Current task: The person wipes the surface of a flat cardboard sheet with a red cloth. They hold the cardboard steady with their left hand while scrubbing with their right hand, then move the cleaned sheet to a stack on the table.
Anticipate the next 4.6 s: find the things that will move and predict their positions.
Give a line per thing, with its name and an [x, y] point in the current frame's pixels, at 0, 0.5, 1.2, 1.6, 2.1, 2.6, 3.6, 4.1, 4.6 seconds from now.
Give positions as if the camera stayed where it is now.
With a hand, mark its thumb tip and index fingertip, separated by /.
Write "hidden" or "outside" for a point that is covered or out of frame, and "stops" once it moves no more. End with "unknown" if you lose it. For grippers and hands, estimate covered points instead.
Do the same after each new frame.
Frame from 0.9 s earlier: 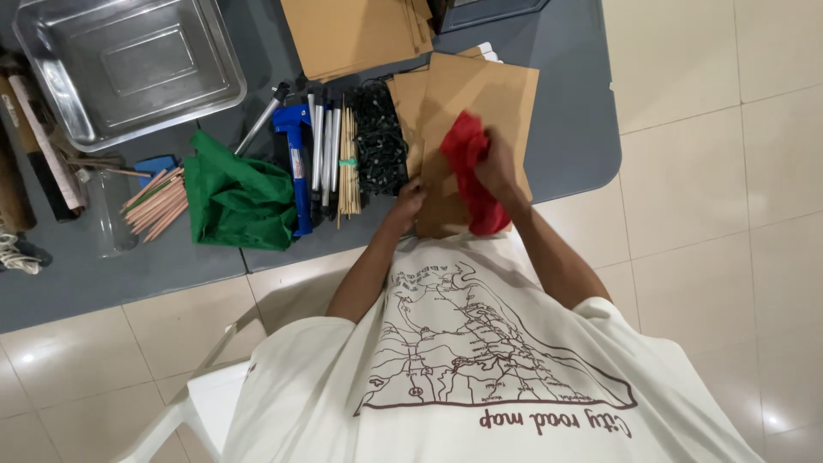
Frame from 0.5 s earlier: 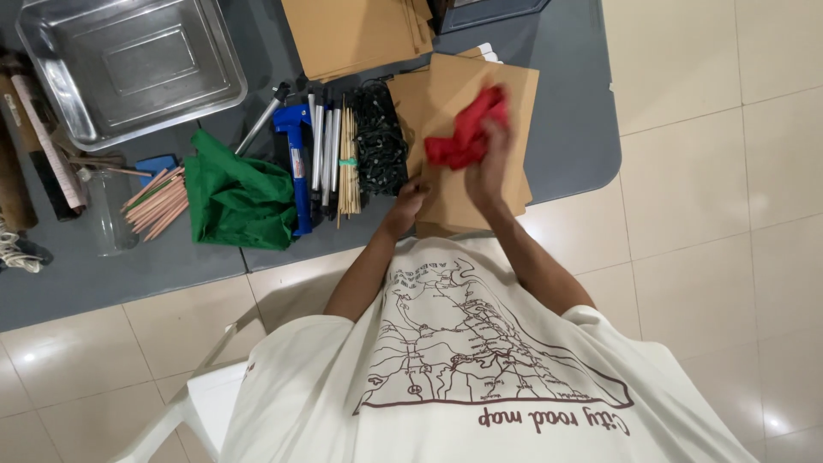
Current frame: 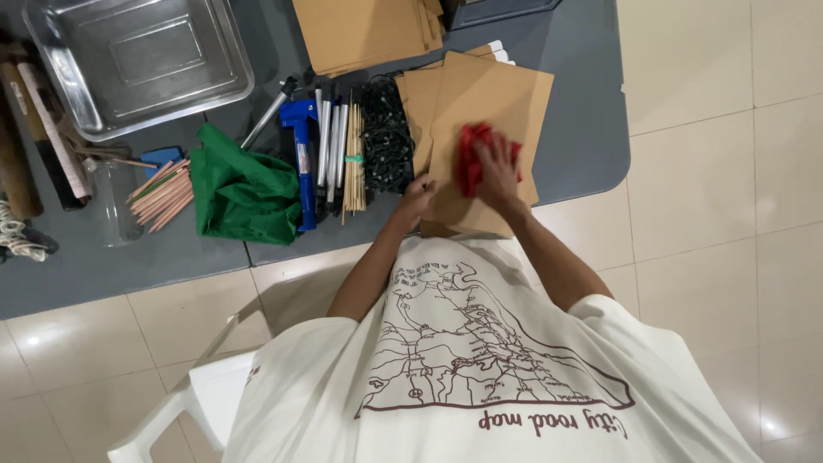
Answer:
red cloth: [486, 157] [479, 182] [459, 153] [488, 74] [555, 142] [540, 154] [526, 156] [519, 150] [482, 185]
brown cardboard sheet: [486, 144] [481, 136] [490, 143] [495, 145] [496, 143] [474, 139] outside [380, 20] [380, 20]
left hand: [438, 182]/[441, 181] [435, 181]/[439, 179] [434, 200]/[439, 178] [439, 193]/[433, 179] [438, 189]/[439, 185] [424, 201]/[429, 198] [340, 24]/[342, 30] [411, 115]/[407, 116] [432, 229]/[421, 225]
right hand: [476, 174]/[475, 139] [480, 208]/[462, 174] [453, 190]/[436, 153] [473, 97]/[467, 55] [540, 163]/[538, 124] [547, 158]/[545, 131] [518, 176]/[520, 139] [512, 173]/[511, 134] [470, 207]/[464, 174]

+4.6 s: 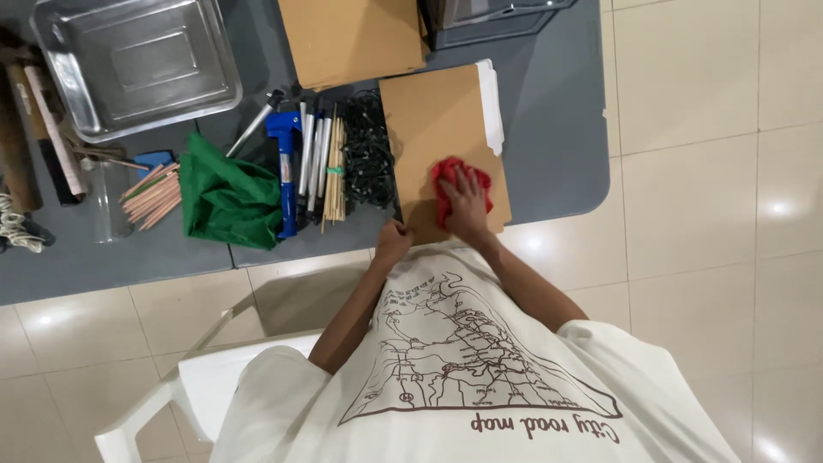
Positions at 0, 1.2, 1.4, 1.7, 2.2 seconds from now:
red cloth: [459, 190] [503, 177] [456, 214] [445, 205] [451, 209]
brown cardboard sheet with white tab: [445, 152] [452, 154] [457, 163] [462, 181] [454, 190]
left hand: [413, 232]/[402, 228] [427, 234]/[430, 220] [423, 240]/[427, 220] [411, 250]/[417, 231] [409, 231]/[401, 216]
right hand: [448, 212]/[441, 179] [493, 196]/[489, 164] [451, 238]/[438, 213] [445, 234]/[428, 203] [452, 235]/[439, 199]

